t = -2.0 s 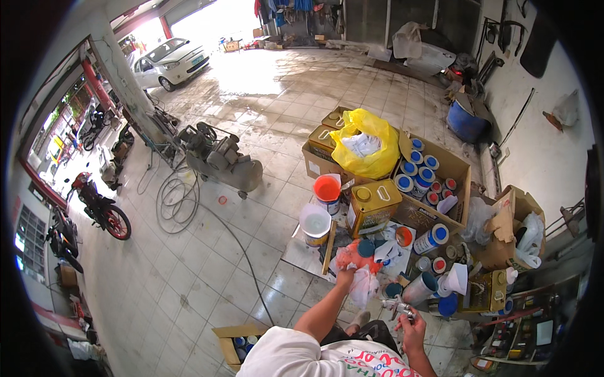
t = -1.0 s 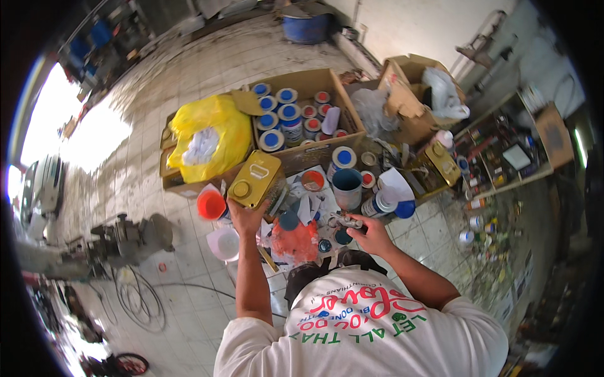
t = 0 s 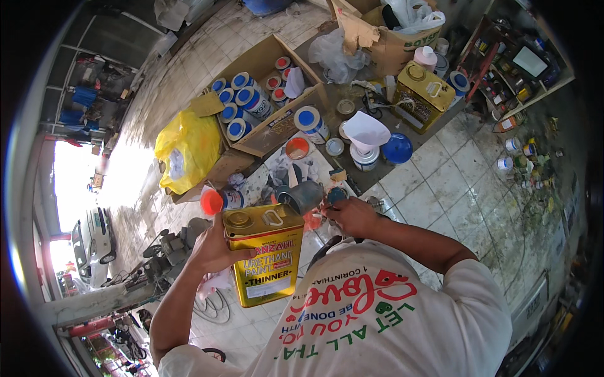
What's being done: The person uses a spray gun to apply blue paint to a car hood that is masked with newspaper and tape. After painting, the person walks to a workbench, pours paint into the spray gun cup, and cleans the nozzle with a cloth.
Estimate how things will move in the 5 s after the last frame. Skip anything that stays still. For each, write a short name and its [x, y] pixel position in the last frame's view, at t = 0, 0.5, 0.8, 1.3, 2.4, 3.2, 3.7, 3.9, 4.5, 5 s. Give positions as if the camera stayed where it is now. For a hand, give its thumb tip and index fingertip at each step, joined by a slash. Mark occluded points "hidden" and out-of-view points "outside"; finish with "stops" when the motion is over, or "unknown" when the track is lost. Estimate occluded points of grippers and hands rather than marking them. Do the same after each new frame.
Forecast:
metal spray gun with cup: [311, 201] [313, 209] [313, 194] [300, 191] [292, 203] [258, 230] [280, 243] [284, 245] [298, 227] [298, 217]
gold paint thinner can: [265, 253] [269, 259] [269, 239] [227, 179] [241, 178] stops
paint-stained white rag: [217, 283] [216, 284] [228, 285] [241, 227] [307, 259] [318, 246] [282, 224] [289, 228] [326, 213] [317, 215]
left hand: [254, 254]/[234, 217] [256, 253]/[239, 221] [258, 257]/[235, 217] [233, 192]/[199, 190] [294, 219]/[305, 219] [265, 238]/[273, 233] [287, 248]/[292, 250] [291, 250]/[291, 251] [296, 235]/[291, 232] [293, 224]/[292, 224]
right hand: [342, 221]/[326, 213] [341, 229]/[327, 219] [344, 216]/[326, 204] [327, 207]/[315, 196] [307, 230]/[298, 214] [322, 240]/[320, 236] [307, 247]/[285, 239] [310, 252]/[289, 240] [338, 240]/[332, 232] [328, 230]/[322, 222]

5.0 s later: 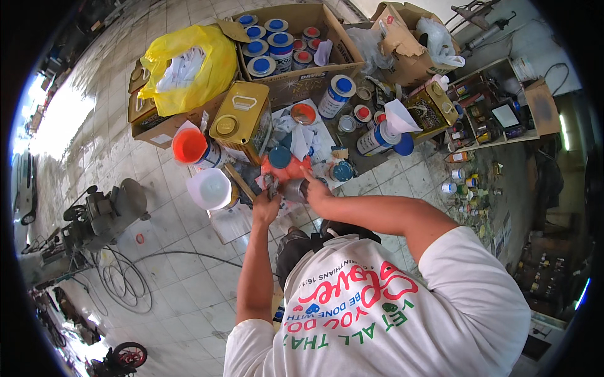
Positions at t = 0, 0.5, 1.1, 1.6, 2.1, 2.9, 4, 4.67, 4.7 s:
metal spray gun with cup: [283, 188] [281, 192] [276, 188] [285, 189] [285, 192] [281, 190] [263, 192] [271, 204] [270, 205]
paint-stained white rag: [305, 189] [311, 192] [300, 185] [307, 192] [308, 197] [302, 187] [333, 155] [274, 163] [272, 164]
left hand: [278, 194]/[272, 196] [276, 196]/[271, 193] [274, 195]/[271, 191] [279, 194]/[272, 192] [277, 193]/[271, 191] [276, 195]/[266, 187] [263, 203]/[263, 194] [262, 205]/[252, 197] [261, 206]/[251, 198]
right hand: [315, 208]/[308, 199] [301, 205]/[298, 202] [289, 213]/[297, 210] [317, 213]/[317, 204] [322, 218]/[303, 202] [294, 199]/[297, 194] [354, 136]/[337, 138] [281, 175]/[278, 167] [279, 177]/[277, 169]

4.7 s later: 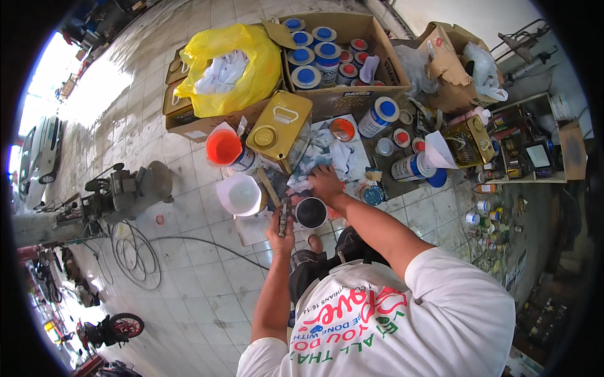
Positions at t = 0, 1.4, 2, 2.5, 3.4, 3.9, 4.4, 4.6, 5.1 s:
metal spray gun with cup: [298, 215] [325, 208] stops
paint-stained white rag: [308, 174] [364, 216] [398, 188] [391, 183] [405, 205] [379, 207] [420, 203] [407, 213] [390, 223]
round blue-stained spray cup lid: hidden [309, 168] [396, 179] [382, 188] [398, 191] [407, 197] [397, 184] [403, 182] [421, 195]
left hand: [290, 217]/[281, 207] [301, 164]/[298, 162] [395, 197]/[397, 167] [381, 174]/[381, 171] [399, 179]/[386, 163] [409, 187]/[392, 171] [382, 168]/[383, 153] [400, 185]/[384, 157] [421, 194]/[399, 168]
right hand: [313, 189]/[312, 181] [373, 216]/[362, 214] [410, 192]/[397, 167] [398, 211]/[394, 191] [405, 227]/[394, 204] [389, 228]/[375, 212] [431, 197]/[426, 189] [406, 223]/[393, 210] [388, 218]/[378, 212]

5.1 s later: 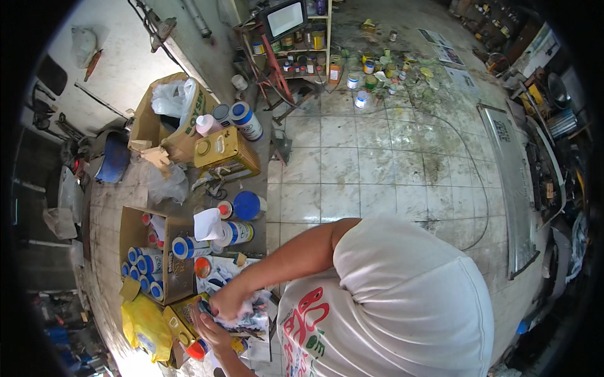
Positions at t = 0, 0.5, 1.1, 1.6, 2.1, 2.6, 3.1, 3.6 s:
paint-stained white rag: [241, 309] [227, 312] [235, 305] [232, 310] [224, 328] [218, 319] [217, 320] [223, 318]
round blue-stained spray cup lid: [205, 308] [211, 312] [202, 323] [211, 301] [214, 315] [223, 316] [217, 315] [215, 317]
left hand: [201, 312]/[198, 297] [200, 317]/[206, 296] [188, 330]/[192, 311] [199, 336]/[190, 318] [227, 329]/[219, 306] [216, 322]/[204, 312] stops
right hand: [230, 317]/[228, 317] [249, 314]/[245, 315] [237, 305]/[219, 300] [202, 279]/[200, 296] [234, 318]/[212, 313] [237, 316]/[214, 321] [236, 313]/[216, 316] [237, 316]/[210, 319]

